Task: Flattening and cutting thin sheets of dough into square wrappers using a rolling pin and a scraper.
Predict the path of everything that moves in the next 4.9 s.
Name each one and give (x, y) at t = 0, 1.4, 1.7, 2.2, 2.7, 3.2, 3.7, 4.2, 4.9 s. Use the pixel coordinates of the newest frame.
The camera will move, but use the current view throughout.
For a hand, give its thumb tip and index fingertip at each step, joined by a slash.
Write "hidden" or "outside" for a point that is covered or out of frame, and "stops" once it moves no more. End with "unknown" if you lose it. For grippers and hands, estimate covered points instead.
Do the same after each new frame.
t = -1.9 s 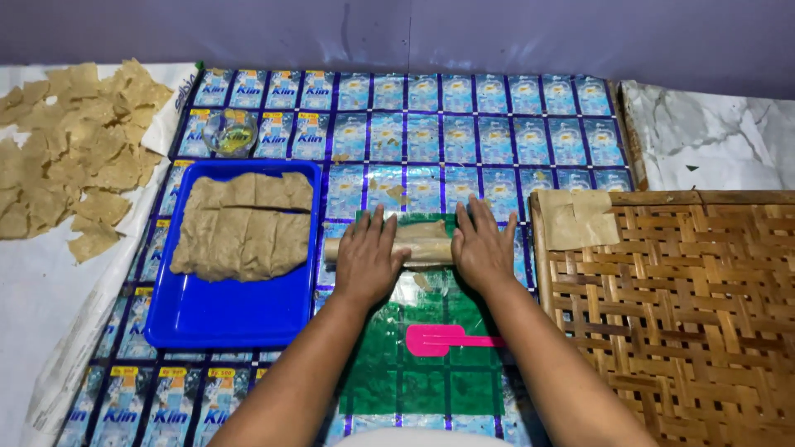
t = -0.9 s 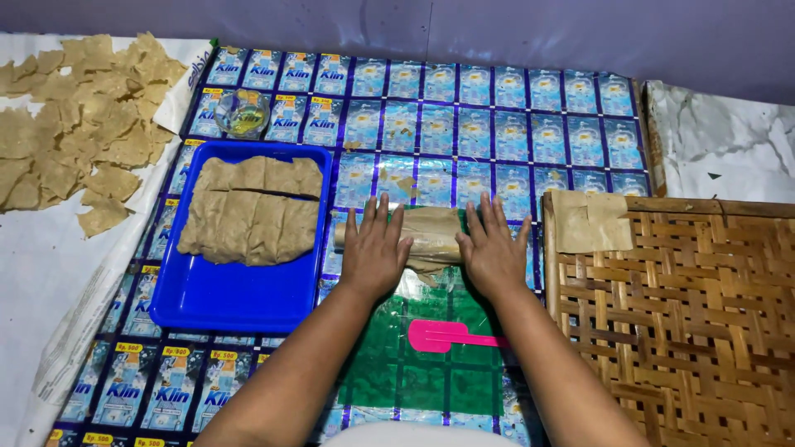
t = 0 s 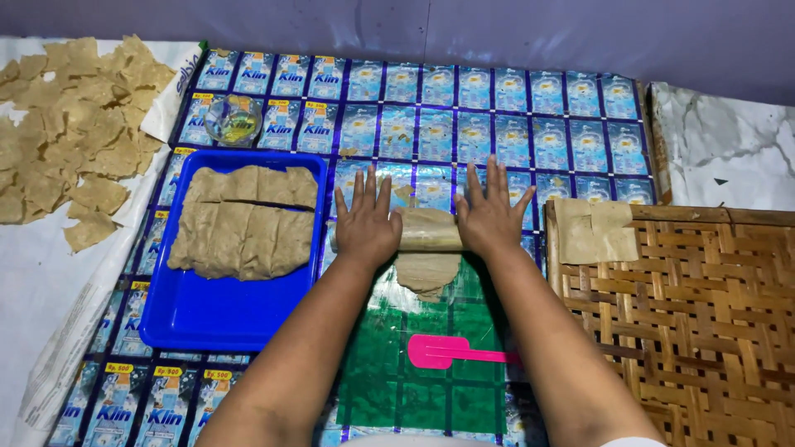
wooden rolling pin: (415, 237) (420, 248) (421, 267) (422, 270) (421, 293) (428, 272) (422, 270) (425, 233) (419, 272)
left hand: (397, 212)/(386, 181) (404, 225)/(396, 196) (400, 271)/(394, 236) (399, 280)/(391, 246) (391, 326)/(380, 286) (406, 282)/(390, 243) (400, 288)/(384, 246) (404, 189)/(391, 164) (390, 283)/(383, 246)
right hand: (458, 195)/(471, 167) (460, 222)/(472, 194) (459, 270)/(474, 234) (459, 281)/(478, 243) (455, 328)/(481, 285) (458, 285)/(484, 246) (450, 288)/(475, 247) (459, 189)/(479, 163) (451, 284)/(472, 242)

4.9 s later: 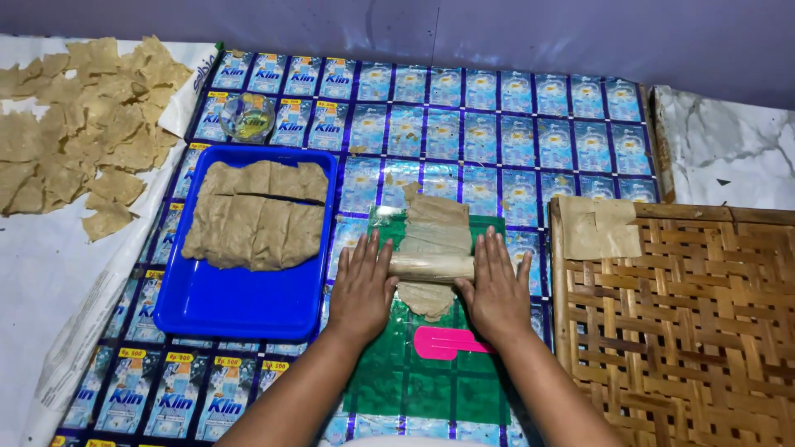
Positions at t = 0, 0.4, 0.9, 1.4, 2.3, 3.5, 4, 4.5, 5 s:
wooden rolling pin: (425, 267) (424, 268) (425, 303) (429, 258) (428, 263) (372, 238) (352, 251) stops
pink plastic scraper: (461, 344) (461, 344) (461, 344) (461, 344) (461, 344) (484, 313) (500, 233) (473, 228) (439, 229)
left hand: (396, 278)/(390, 241) (399, 228)/(388, 201) (391, 303)/(396, 272) (409, 248)/(401, 213) (405, 268)/(387, 232) (368, 295)/(344, 269) (366, 317)/(365, 290) stops
right hand: (457, 280)/(478, 238) (467, 233)/(480, 209) (466, 311)/(479, 273) (463, 250)/(476, 219) (460, 271)/(481, 232) (499, 309)/(485, 309) (511, 228)/(508, 235) (480, 225)/(479, 228) (443, 231)/(444, 228)

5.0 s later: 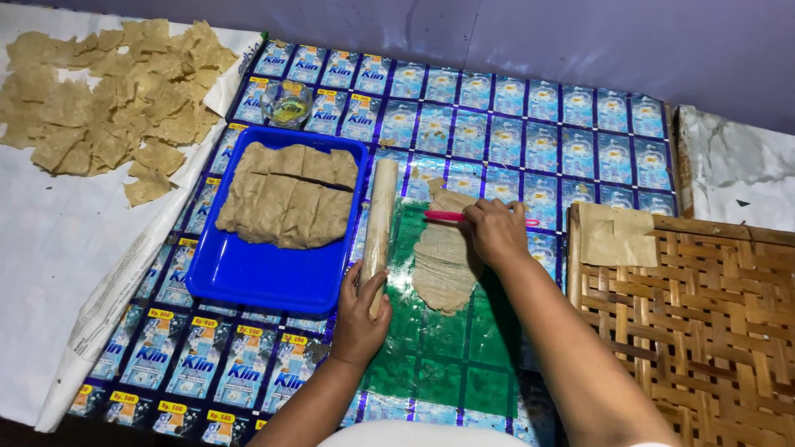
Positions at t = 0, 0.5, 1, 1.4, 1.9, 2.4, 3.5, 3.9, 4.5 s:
pink plastic scraper: (465, 217) (513, 281) (500, 282) (460, 275) (515, 316) (426, 323) (471, 307) (473, 285) (481, 247)
small dough scrap: hidden hidden hidden hidden hidden (424, 288) (407, 309) stops
left hand: (384, 298)/(388, 272) (384, 298)/(387, 273) (385, 299)/(388, 274) (384, 298)/(387, 273) (383, 297)/(385, 273) (400, 308)/(387, 276) (390, 304)/(395, 289) stops
right hand: (465, 224)/(467, 221) (519, 292)/(520, 290) (506, 287)/(506, 292) (463, 280)/(464, 284) (513, 324)/(520, 332) (441, 352)/(434, 319) (467, 323)/(473, 326) (470, 300)/(477, 304) (477, 260)/(484, 265)

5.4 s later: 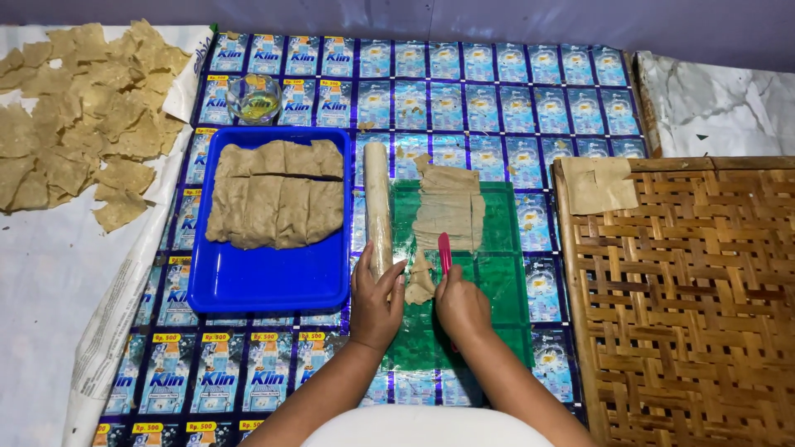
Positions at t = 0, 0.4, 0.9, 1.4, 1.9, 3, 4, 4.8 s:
wooden rolling pin: (378, 214) (379, 212) (381, 214) (379, 213) (380, 214) (402, 208) (363, 212) (363, 212)
pink plastic scraper: (446, 263) (444, 237) (463, 215) (502, 269) (493, 188) (499, 207) (474, 223) (507, 235)
thin dough sheet: (448, 220) (448, 220) (448, 220) (448, 220) (448, 220) (448, 220) (451, 231) (434, 251)
left hand: (401, 276)/(408, 262) (402, 276)/(410, 261) (402, 278)/(408, 259) (401, 277)/(408, 259) (402, 278)/(407, 260) (448, 252)/(450, 230) (416, 194)/(431, 211) (414, 255)/(418, 249)
right hand: (446, 279)/(450, 283) (443, 251)/(448, 254) (464, 228)/(472, 231) (511, 285)/(506, 260) (499, 196)/(496, 186) (509, 211)/(505, 211) (486, 235)/(476, 227) (511, 267)/(515, 241)

